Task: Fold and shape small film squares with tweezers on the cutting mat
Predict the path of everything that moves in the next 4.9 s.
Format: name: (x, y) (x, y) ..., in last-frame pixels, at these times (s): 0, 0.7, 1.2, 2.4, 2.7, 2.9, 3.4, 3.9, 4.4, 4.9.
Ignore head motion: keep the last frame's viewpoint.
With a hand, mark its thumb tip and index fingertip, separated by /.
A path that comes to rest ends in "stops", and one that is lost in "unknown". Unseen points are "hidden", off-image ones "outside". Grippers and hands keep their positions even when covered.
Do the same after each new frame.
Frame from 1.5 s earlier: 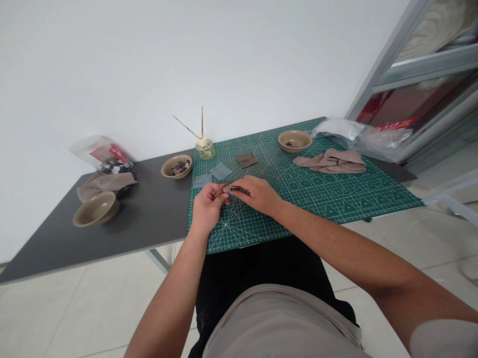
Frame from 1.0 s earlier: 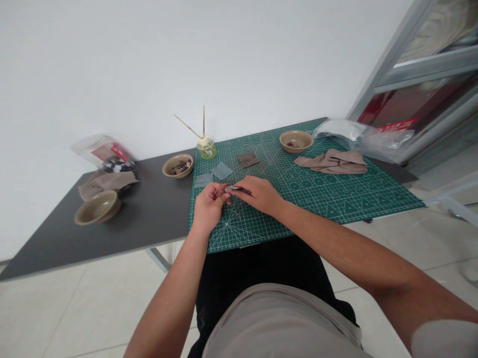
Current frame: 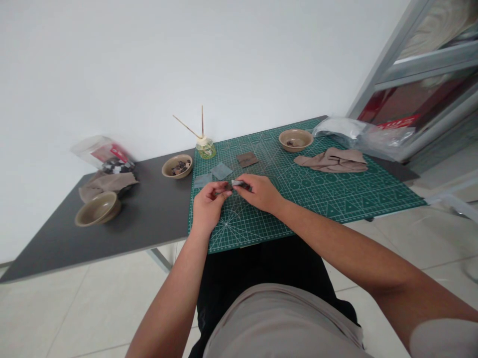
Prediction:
left hand: (231, 192)/(227, 184) (232, 194)/(227, 188) (232, 194)/(226, 188) (233, 196)/(227, 189) (233, 195)/(227, 189) (233, 196)/(228, 189) (230, 193)/(224, 187) (223, 189)/(220, 184) (230, 194)/(233, 189) (237, 195)/(239, 189)
right hand: (235, 188)/(235, 189) (232, 193)/(235, 191) (232, 193)/(233, 190) (233, 194)/(235, 191) (233, 194)/(233, 191) (233, 194)/(235, 191) (235, 187)/(236, 181) (235, 185)/(232, 175) (238, 193)/(241, 188) (244, 197)/(242, 196)

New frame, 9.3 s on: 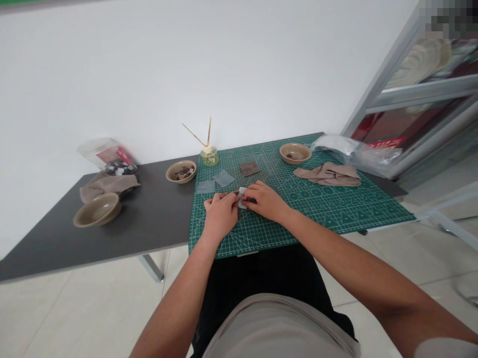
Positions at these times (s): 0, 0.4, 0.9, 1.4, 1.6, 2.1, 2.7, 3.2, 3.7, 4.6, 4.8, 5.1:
gray folded film square: (242, 198) (243, 198) (243, 198) (242, 197) (243, 198) (243, 198) (242, 198) (242, 198) (241, 199) (243, 197) (244, 196) (249, 185)
left hand: (235, 203)/(241, 204) (236, 203)/(241, 205) (236, 203)/(240, 205) (236, 203)/(241, 205) (236, 204)/(240, 205) (236, 204)/(241, 204) (242, 205)/(241, 200) (243, 206)/(242, 193) (244, 205)/(241, 194) (240, 205)/(243, 200) (240, 205)/(241, 203) (235, 198)/(237, 196)
right hand: (243, 203)/(245, 205) (244, 204)/(247, 204) (243, 204)/(246, 205) (243, 205)/(245, 207) (244, 205)/(248, 206) (245, 201)/(247, 202) (247, 197)/(249, 198) (245, 199)/(246, 200) (243, 199)/(244, 200) (244, 197)/(244, 188) (246, 196)/(248, 191) (251, 187)/(251, 185)

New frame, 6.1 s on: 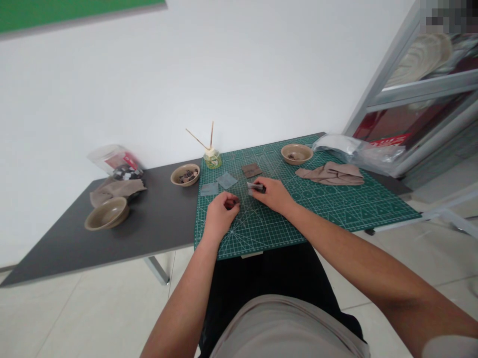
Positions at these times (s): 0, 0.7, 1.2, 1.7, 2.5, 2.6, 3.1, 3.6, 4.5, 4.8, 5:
gray folded film square: (255, 187) (283, 162) (265, 170) hidden hidden hidden hidden (269, 169) stops
brown-backed film square: (251, 170) (251, 170) (251, 170) (251, 170) (245, 168) (245, 168) (245, 161) (247, 192) (247, 194) (246, 194) (242, 200)
right hand: (253, 190)/(253, 190) (282, 162)/(282, 160) (262, 173)/(267, 166) (262, 167)/(266, 159) (252, 171)/(247, 169) (252, 173)/(248, 170) (250, 164)/(249, 166) (249, 199)/(249, 196) (245, 197)/(243, 196) (247, 195)/(234, 190) (244, 201)/(230, 197)

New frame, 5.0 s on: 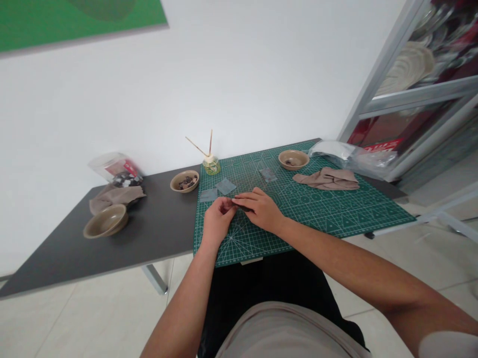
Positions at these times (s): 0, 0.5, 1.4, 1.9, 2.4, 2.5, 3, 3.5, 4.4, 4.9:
right hand: (243, 207)/(230, 202) (242, 209)/(227, 200) (241, 210)/(228, 200) (240, 212)/(228, 203) (240, 212)/(227, 203) (241, 211)/(229, 200) (242, 210)/(231, 197) (241, 210)/(230, 198) (242, 209)/(232, 198) (245, 206)/(234, 191)

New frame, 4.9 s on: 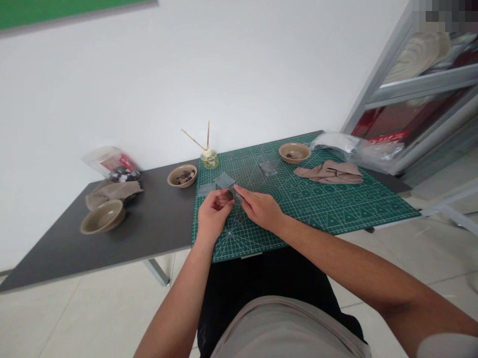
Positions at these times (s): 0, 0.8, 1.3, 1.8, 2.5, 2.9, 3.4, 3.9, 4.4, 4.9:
left hand: (233, 202)/(229, 193) (232, 202)/(229, 207) (232, 202)/(230, 206) (233, 201)/(231, 204) (233, 201)/(228, 203) (234, 201)/(227, 203) (232, 199)/(225, 193) (234, 202)/(227, 193) (231, 201)/(229, 203) (232, 200)/(227, 202)
right hand: (244, 201)/(232, 186) (238, 207)/(225, 198) (238, 208)/(226, 200) (240, 207)/(226, 198) (242, 204)/(229, 192) (243, 203)/(229, 191) (245, 198)/(234, 185) (245, 199)/(232, 186) (240, 206)/(226, 197) (241, 204)/(229, 193)

